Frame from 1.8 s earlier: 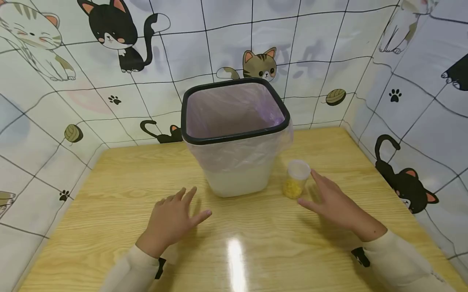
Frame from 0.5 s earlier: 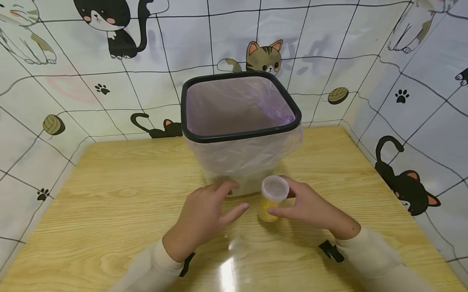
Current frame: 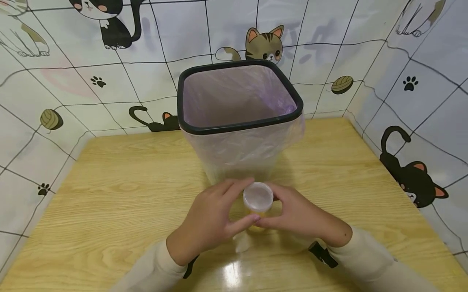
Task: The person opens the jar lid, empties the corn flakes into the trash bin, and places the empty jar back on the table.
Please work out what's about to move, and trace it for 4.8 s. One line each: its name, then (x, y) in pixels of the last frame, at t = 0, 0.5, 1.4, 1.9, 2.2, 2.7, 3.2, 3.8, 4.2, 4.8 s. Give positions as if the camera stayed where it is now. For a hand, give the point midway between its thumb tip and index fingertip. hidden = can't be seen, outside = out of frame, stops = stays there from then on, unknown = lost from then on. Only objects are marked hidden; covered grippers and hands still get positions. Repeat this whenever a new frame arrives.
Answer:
clear plastic jar with corn flakes: (257, 208) (253, 211) (253, 207) (252, 208) (252, 208) (251, 212) (254, 211) (253, 216) (252, 215) (253, 224)
round translucent jar lid: (258, 196) (253, 201) (252, 197) (252, 198) (252, 198) (249, 204) (250, 200) (252, 209) (250, 207) (252, 218)
left hand: (259, 199) (262, 206) (261, 202) (261, 202) (260, 202) (260, 206) (270, 201) (274, 210) (269, 206) (274, 218)
right hand: (253, 207) (250, 210) (251, 206) (251, 206) (250, 207) (249, 212) (252, 215) (247, 224) (248, 225) (246, 229)

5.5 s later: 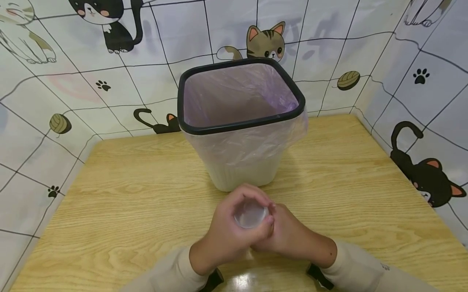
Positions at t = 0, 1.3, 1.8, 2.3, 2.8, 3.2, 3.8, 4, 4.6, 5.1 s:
clear plastic jar with corn flakes: (253, 221) (258, 214) (259, 212) (260, 209) (260, 207) (260, 207) (260, 209) (260, 210) (260, 211) (262, 207)
round translucent jar lid: (250, 213) (247, 202) (250, 201) (252, 197) (253, 195) (253, 196) (251, 199) (252, 199) (252, 200) (254, 196)
left hand: (272, 215) (271, 201) (271, 198) (267, 196) (263, 193) (265, 194) (266, 194) (267, 193) (270, 197) (267, 195)
right hand: (252, 229) (249, 214) (251, 210) (253, 206) (253, 205) (253, 207) (251, 208) (252, 206) (251, 208) (255, 206)

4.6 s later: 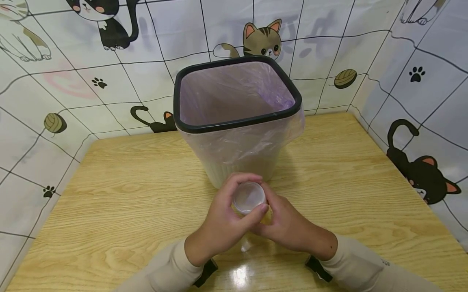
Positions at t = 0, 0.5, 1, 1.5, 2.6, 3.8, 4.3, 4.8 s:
round translucent jar lid: (249, 198) (251, 194) (252, 190) (253, 189) (248, 196) stops

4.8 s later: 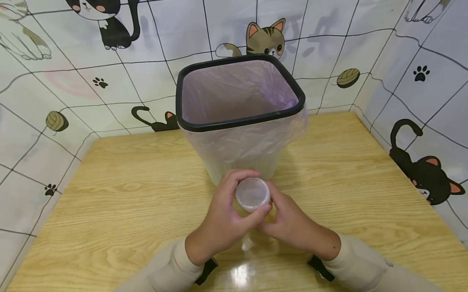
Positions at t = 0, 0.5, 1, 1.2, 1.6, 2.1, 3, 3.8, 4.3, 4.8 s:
round translucent jar lid: (252, 194) (251, 200) (254, 197) (254, 194) (253, 192) (253, 191) (250, 195) (251, 196) (249, 192) (225, 177)
left hand: (267, 193) (271, 197) (265, 196) (266, 193) (266, 191) (266, 192) (267, 192) (269, 196) (263, 191) (235, 170)

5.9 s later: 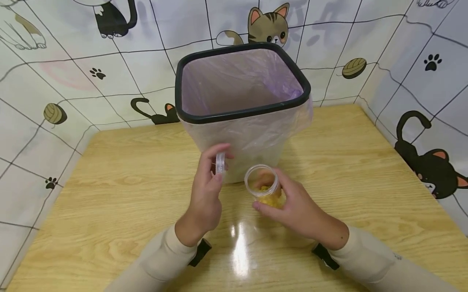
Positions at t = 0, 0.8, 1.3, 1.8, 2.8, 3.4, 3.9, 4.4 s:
clear plastic jar with corn flakes: (265, 187) (274, 177) (275, 177) (271, 182) (269, 183) (270, 181) stops
round translucent jar lid: (220, 165) (246, 177) (250, 199) (249, 216) (244, 214) (243, 214) (236, 215) (236, 215)
left hand: (230, 159) (250, 182) (253, 209) (246, 224) (241, 222) (243, 224) (249, 207) (238, 178)
right hand: (259, 192) (268, 179) (269, 178) (266, 182) (264, 185) (264, 182) stops

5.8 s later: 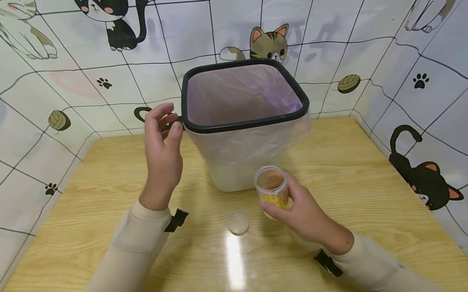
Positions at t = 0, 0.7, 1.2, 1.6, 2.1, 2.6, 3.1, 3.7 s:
clear plastic jar with corn flakes: (272, 191) (269, 193) (283, 178) (316, 157) (328, 114) (311, 63) (289, 57) (258, 60)
left hand: (179, 114) (191, 100) stops
right hand: (267, 191) (264, 193) (276, 178) (307, 154) (322, 103) (304, 55) (286, 53) (257, 62)

